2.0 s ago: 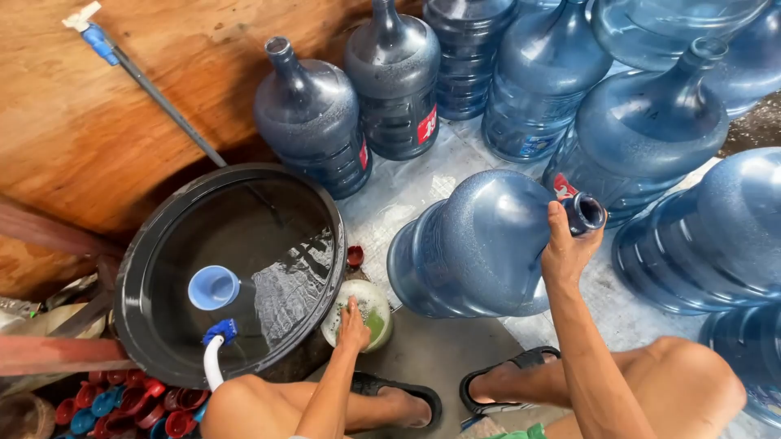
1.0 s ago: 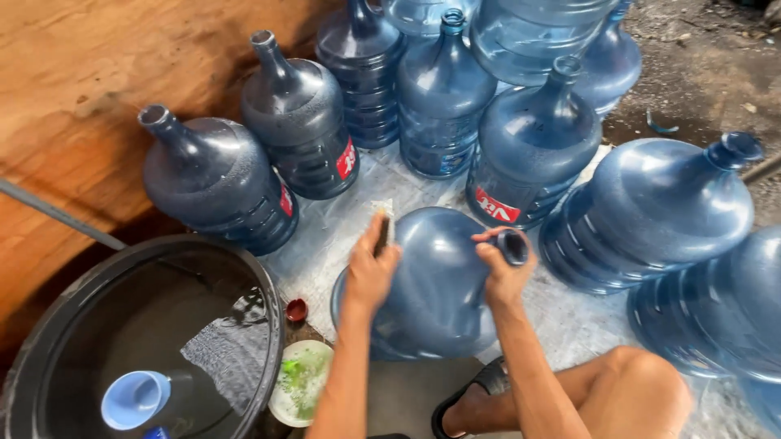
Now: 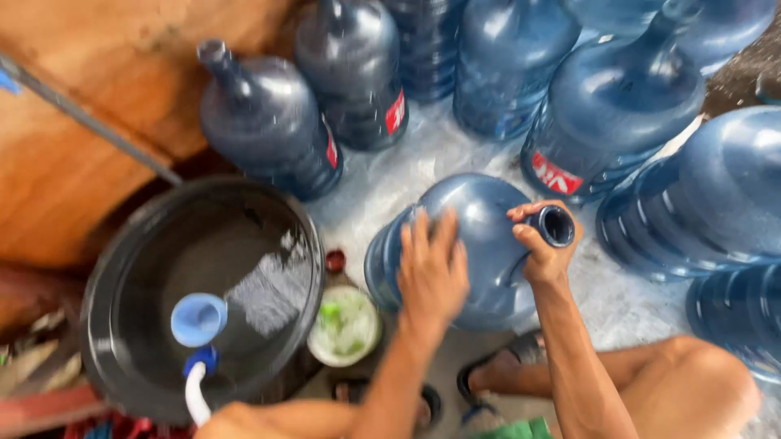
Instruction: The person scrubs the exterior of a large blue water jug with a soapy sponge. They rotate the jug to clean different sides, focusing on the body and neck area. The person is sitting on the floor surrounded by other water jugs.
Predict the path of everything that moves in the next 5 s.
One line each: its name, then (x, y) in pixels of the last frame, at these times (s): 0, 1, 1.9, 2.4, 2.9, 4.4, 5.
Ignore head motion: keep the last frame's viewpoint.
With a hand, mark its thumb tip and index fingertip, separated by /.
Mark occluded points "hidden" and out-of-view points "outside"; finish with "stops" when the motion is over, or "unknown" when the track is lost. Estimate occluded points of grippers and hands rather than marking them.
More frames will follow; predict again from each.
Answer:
large blue water jug: (470, 250) (475, 247) (473, 238) (468, 232) (464, 231) (483, 271) (476, 241)
dark scrubbing sponge: (431, 232) (416, 196) (426, 196) (435, 256) (445, 293) (432, 210) (473, 269)
left hand: (459, 245)/(453, 213) (434, 208)/(410, 171) (446, 212)/(434, 172) (459, 267)/(446, 230) (471, 297)/(442, 265) (448, 218)/(429, 187) (496, 292)/(493, 246)
right hand: (510, 226)/(526, 215) (533, 221)/(548, 212) (526, 201)/(543, 198) (534, 191)/(547, 190) (544, 197)/(554, 193) (561, 228)/(584, 218) (553, 186)/(574, 182)

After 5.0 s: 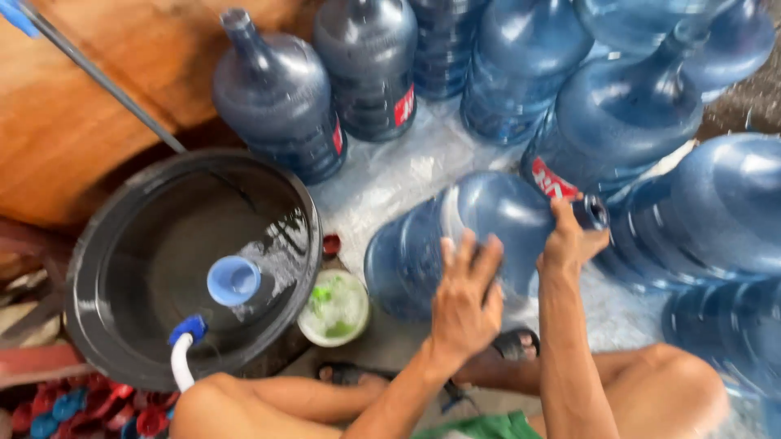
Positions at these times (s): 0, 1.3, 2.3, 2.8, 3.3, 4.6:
large blue water jug: (476, 241) (466, 259) (464, 257) (467, 244) (469, 242) (460, 234)
dark scrubbing sponge: (476, 262) (427, 203) (409, 242) (425, 275) (425, 257) (440, 242)
left hand: (495, 286)/(498, 242) (436, 220)/(426, 176) (436, 272)/(412, 228) (444, 282)/(412, 243) (435, 269)/(409, 230) (465, 258)/(465, 215)
right hand: (554, 196)/(574, 195) (501, 243)/(519, 234) (517, 237)/(538, 220) (514, 227)/(539, 220) (530, 234)/(546, 221) (493, 223)/(513, 215)

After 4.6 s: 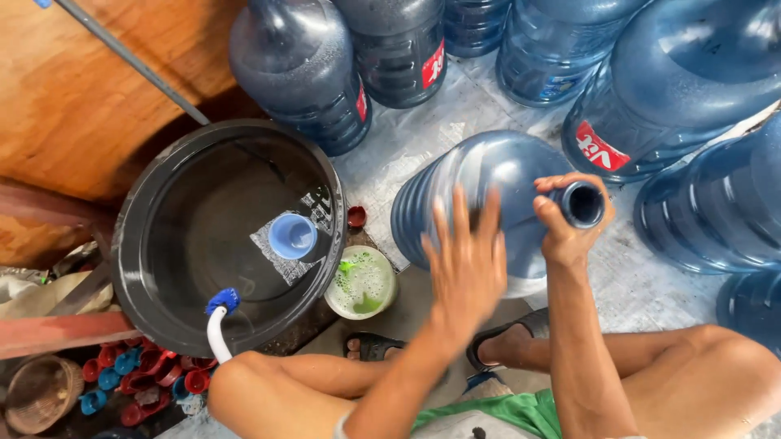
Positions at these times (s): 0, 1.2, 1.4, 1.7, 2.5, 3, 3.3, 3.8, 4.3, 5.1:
large blue water jug: (494, 210) (498, 234) (506, 224) (498, 226) (498, 237) (489, 224) (486, 228) (477, 238) (479, 232) (507, 237)
dark scrubbing sponge: (471, 219) (439, 185) (462, 266) (447, 238) (474, 156) (450, 160) (460, 180) (461, 162) (450, 157) (455, 252)
left hand: (499, 237)/(500, 190) (445, 185)/(431, 149) (476, 272)/(448, 231) (458, 240)/(436, 203) (490, 165)/(477, 126) (457, 175)/(449, 133) (478, 196)/(467, 151) (490, 171)/(463, 130) (475, 164)/(451, 126) (486, 263)/(450, 215)
right hand: (533, 198)/(556, 189) (567, 231)/(588, 215) (607, 196)/(624, 205) (587, 208)/(609, 197) (591, 224)/(608, 209) (568, 202)/(585, 193) (549, 211)/(567, 197) (512, 221)/(531, 212) (512, 207)/(534, 201) (586, 207)/(613, 201)

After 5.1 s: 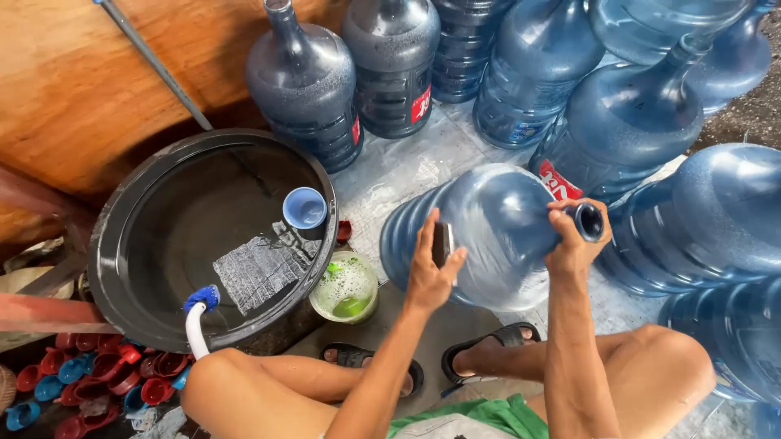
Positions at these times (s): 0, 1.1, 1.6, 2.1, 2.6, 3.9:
large blue water jug: (486, 238) (485, 233) (486, 223) (478, 216) (467, 208) (442, 193)
dark scrubbing sponge: (442, 245) (440, 191) (456, 205) (465, 217) (463, 244) (436, 215)
left hand: (468, 255)/(438, 213) (459, 202)/(437, 161) (471, 220)/(464, 177) (488, 236)/(485, 190) (482, 260)/(473, 217) (416, 197)/(425, 205)
right hand: (550, 211)/(571, 208) (536, 203)/(557, 199) (535, 196)/(554, 196) (520, 191)/(540, 189) (488, 178)/(510, 174) (423, 224)/(453, 191)

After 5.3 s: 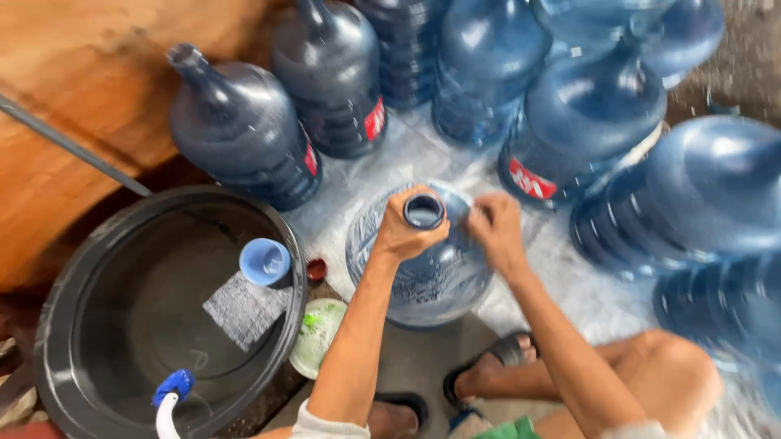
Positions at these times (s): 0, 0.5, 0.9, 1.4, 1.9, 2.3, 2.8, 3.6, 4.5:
dark scrubbing sponge: (481, 219) (463, 186) (440, 185) (397, 198) (484, 253) (483, 245) (477, 237) (433, 297) (483, 240)
left hand: (447, 221)/(440, 213) (453, 236)/(407, 215) (455, 252)/(399, 234) (452, 252)/(396, 234) (445, 270)/(405, 231) (431, 267)/(405, 229) (420, 259)/(396, 223) (439, 215)/(423, 201) (441, 208)/(417, 205)
right hand: (469, 217)/(475, 206) (447, 184)/(460, 177) (422, 187)/(433, 178) (380, 203)/(387, 188) (466, 263)/(478, 237) (460, 254)/(474, 233) (458, 239)/(478, 220) (409, 318)/(427, 279) (471, 238)/(489, 228)

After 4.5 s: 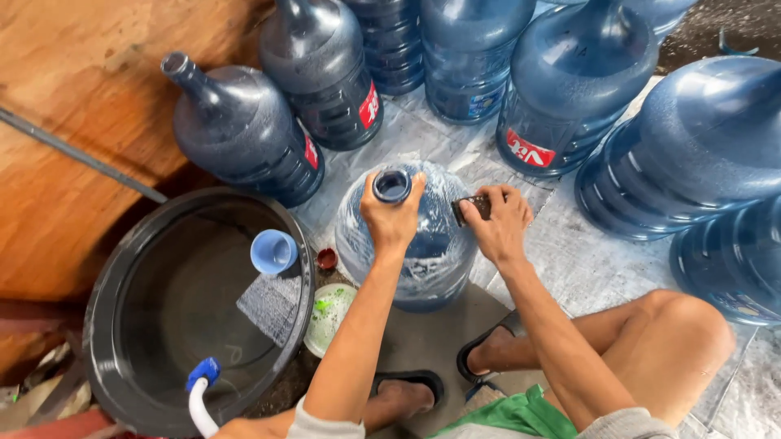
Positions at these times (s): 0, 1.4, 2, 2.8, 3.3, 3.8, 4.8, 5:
large blue water jug: (406, 234) (395, 223) (393, 224) (384, 233) (399, 238) (419, 243) (432, 250) (432, 231)
dark scrubbing sponge: (472, 209) (440, 208) (440, 214) (358, 236) (396, 266) (422, 264) (437, 230) (435, 263)
left hand: (421, 179)/(398, 179) (411, 181)/(390, 173) (378, 213)/(359, 186) (361, 255)/(344, 235) (408, 291)/(387, 264) (435, 288)/(413, 246) (444, 255)/(440, 208) (444, 287)/(432, 255)
right hand: (459, 207)/(478, 197) (416, 209)/(445, 186) (418, 213)/(446, 193) (374, 204)/(395, 156) (394, 216)/(397, 191) (443, 219)/(458, 208) (465, 231)/(483, 214) (455, 217)/(471, 200)

